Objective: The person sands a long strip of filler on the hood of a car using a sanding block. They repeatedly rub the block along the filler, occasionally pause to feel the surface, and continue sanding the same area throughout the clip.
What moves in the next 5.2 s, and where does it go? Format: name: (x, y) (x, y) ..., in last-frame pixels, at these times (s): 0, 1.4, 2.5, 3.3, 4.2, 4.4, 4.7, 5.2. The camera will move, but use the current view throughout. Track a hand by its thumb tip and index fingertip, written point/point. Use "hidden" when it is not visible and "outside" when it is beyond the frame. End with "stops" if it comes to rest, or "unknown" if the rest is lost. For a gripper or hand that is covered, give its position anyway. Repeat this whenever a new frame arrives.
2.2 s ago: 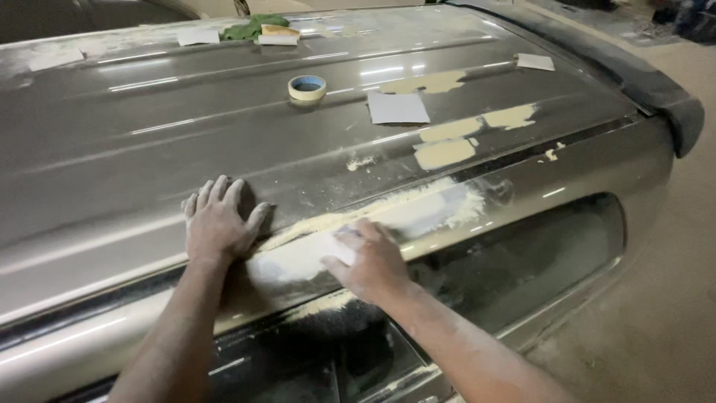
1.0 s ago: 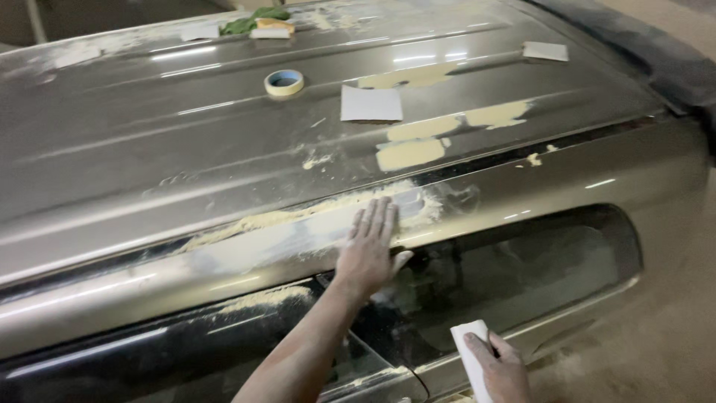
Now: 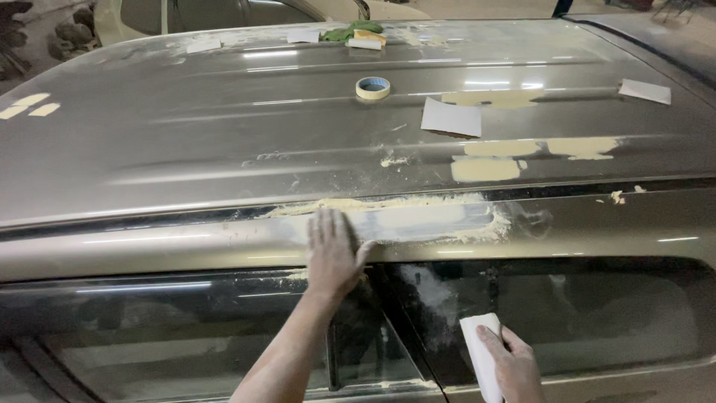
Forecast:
sanding block wrapped in white sandpaper: (484, 354) (401, 188) (379, 195) (379, 199) (375, 208) (374, 206) (377, 206) (385, 195)
white sandpaper sheet with yellow backing: (483, 351) (402, 186) (375, 185) (376, 190) (371, 191) (372, 188) (373, 186) (340, 174)
left hand: (373, 241)/(336, 208) (392, 180)/(396, 175) (344, 184)/(362, 179) (351, 193)/(365, 186) (349, 186)/(348, 167) (349, 184)/(347, 165) (346, 177)/(354, 179) (308, 171)/(319, 174)
right hand: (482, 329)/(479, 329) (429, 160)/(404, 160) (401, 168)/(384, 168) (392, 171)/(389, 170) (396, 168)/(389, 163) (398, 166)/(390, 160) (394, 167)/(393, 164) (385, 177)/(389, 173)

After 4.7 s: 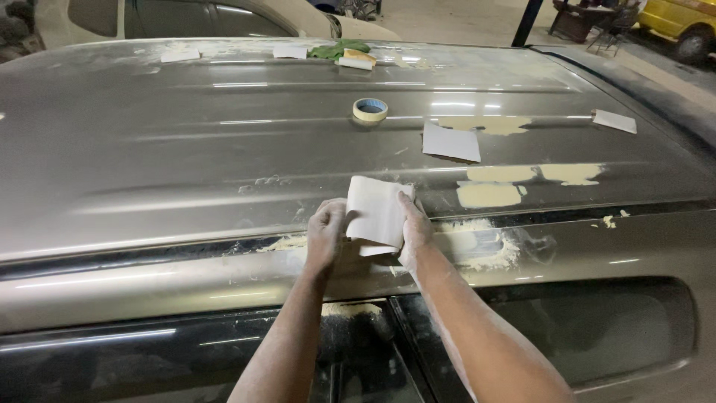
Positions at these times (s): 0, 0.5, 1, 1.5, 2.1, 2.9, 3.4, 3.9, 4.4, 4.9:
sanding block wrapped in white sandpaper: (381, 232) (390, 221) (438, 175) (441, 179) (447, 180) stops
white sandpaper sheet with yellow backing: (378, 212) (344, 199) (339, 200) (341, 204) (394, 303) (420, 376) (453, 333) (463, 227) (462, 229) (444, 242)
left hand: (352, 204)/(359, 205) (311, 196)/(322, 200) (318, 205)/(327, 213) (322, 205)/(328, 215) (384, 335)/(387, 323) (393, 355)/(385, 363) (427, 345)/(421, 355) (295, 228)/(281, 231) (290, 235)/(275, 240) (288, 238)/(274, 241)
right hand: (400, 192)/(394, 188) (391, 203)/(390, 197) (445, 149)/(466, 141) (460, 157)/(490, 151) (403, 331)/(402, 310) (434, 357)/(430, 346) (452, 319)/(449, 305) (475, 232)/(457, 224) (468, 237)/(450, 226) (431, 247)/(420, 235)

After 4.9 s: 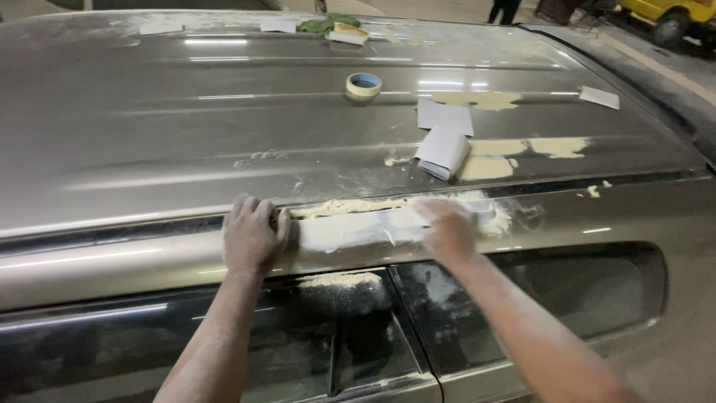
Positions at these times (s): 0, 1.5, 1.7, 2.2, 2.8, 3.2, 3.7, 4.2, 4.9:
white sandpaper sheet with yellow backing: (439, 215) (427, 218) (486, 213) (474, 210) (419, 222) (483, 214) (484, 213) (495, 216) (425, 224)
left hand: (286, 212)/(271, 216) (277, 225)/(267, 226) (278, 226)/(268, 227) (278, 224)/(268, 225) (277, 227)/(267, 227) stops
right hand: (426, 220)/(415, 209) (423, 224)/(412, 218) (469, 213)/(455, 217) (452, 211)/(438, 203) (411, 224)/(400, 220) (456, 222)/(444, 204) (460, 215)/(452, 208) (475, 219)/(467, 217) (417, 231)/(407, 222)

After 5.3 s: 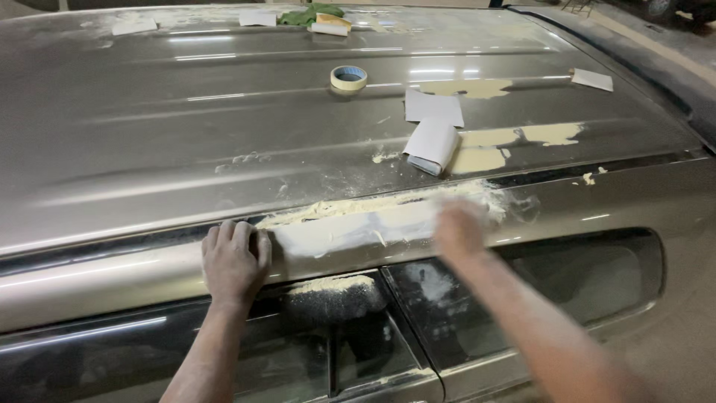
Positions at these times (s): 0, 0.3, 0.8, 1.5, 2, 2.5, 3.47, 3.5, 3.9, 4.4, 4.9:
white sandpaper sheet with yellow backing: (462, 210) (500, 202) (468, 206) (389, 220) (383, 219) (391, 212) (410, 216) (430, 215) (394, 217) (425, 208) (435, 203)
right hand: (440, 220)/(434, 219) (491, 215)/(474, 192) (449, 218)/(446, 221) (381, 227)/(374, 232) (368, 226)/(364, 235) (372, 220)/(379, 240) (402, 230)/(401, 236) (415, 232)/(417, 235) (380, 220)/(380, 232) (413, 213)/(401, 215) (414, 212)/(411, 213)

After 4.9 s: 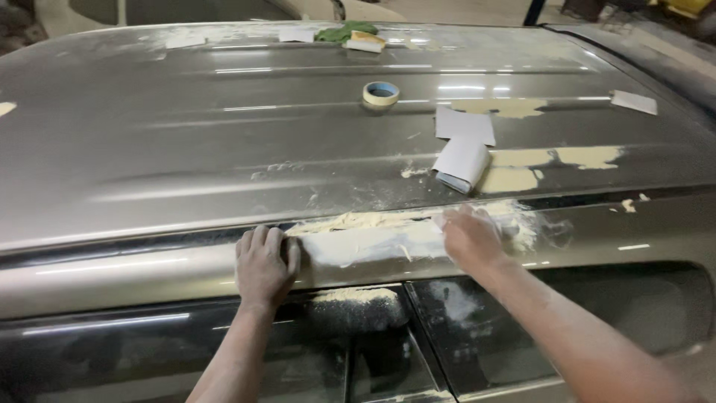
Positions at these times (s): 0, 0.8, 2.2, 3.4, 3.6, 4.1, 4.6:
white sandpaper sheet with yellow backing: (463, 222) (458, 228) (436, 231) (424, 240) (467, 229) (467, 219) (406, 256)
right hand: (441, 229)/(438, 231) (436, 233)/(429, 221) (429, 236)/(424, 250) (413, 238)/(408, 230) (439, 232)/(432, 233) (484, 228)/(464, 219) (418, 275)/(411, 263)

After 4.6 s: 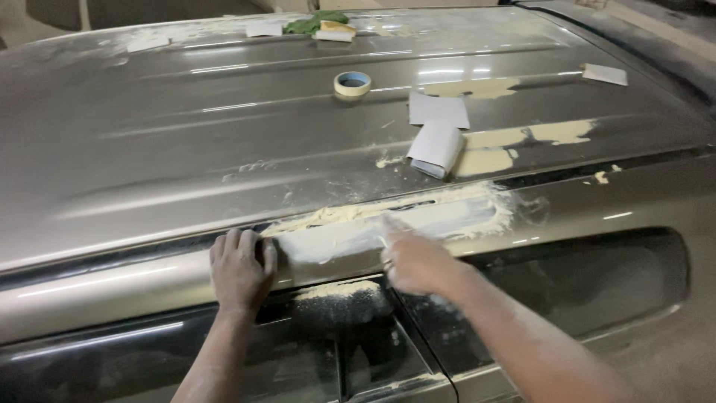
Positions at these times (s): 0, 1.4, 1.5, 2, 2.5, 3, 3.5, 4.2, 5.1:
white sandpaper sheet with yellow backing: (387, 245) (423, 202) (407, 206) (374, 212) (409, 206) (441, 207) (462, 236) (466, 256) (509, 357)
left hand: (268, 243)/(258, 243) (272, 240)/(260, 242) (271, 240)/(260, 242) (272, 240)/(260, 241) (271, 240)/(261, 241) (270, 241)/(261, 241) (269, 243)/(259, 245) (269, 242)/(259, 244) (329, 247)/(309, 219)
right hand: (400, 264)/(393, 251) (426, 210)/(411, 212) (416, 211)/(401, 215) (392, 209)/(378, 216) (420, 208)/(401, 210) (448, 208)/(434, 217) (455, 244)/(459, 249) (466, 259)/(470, 206) (506, 332)/(504, 328)

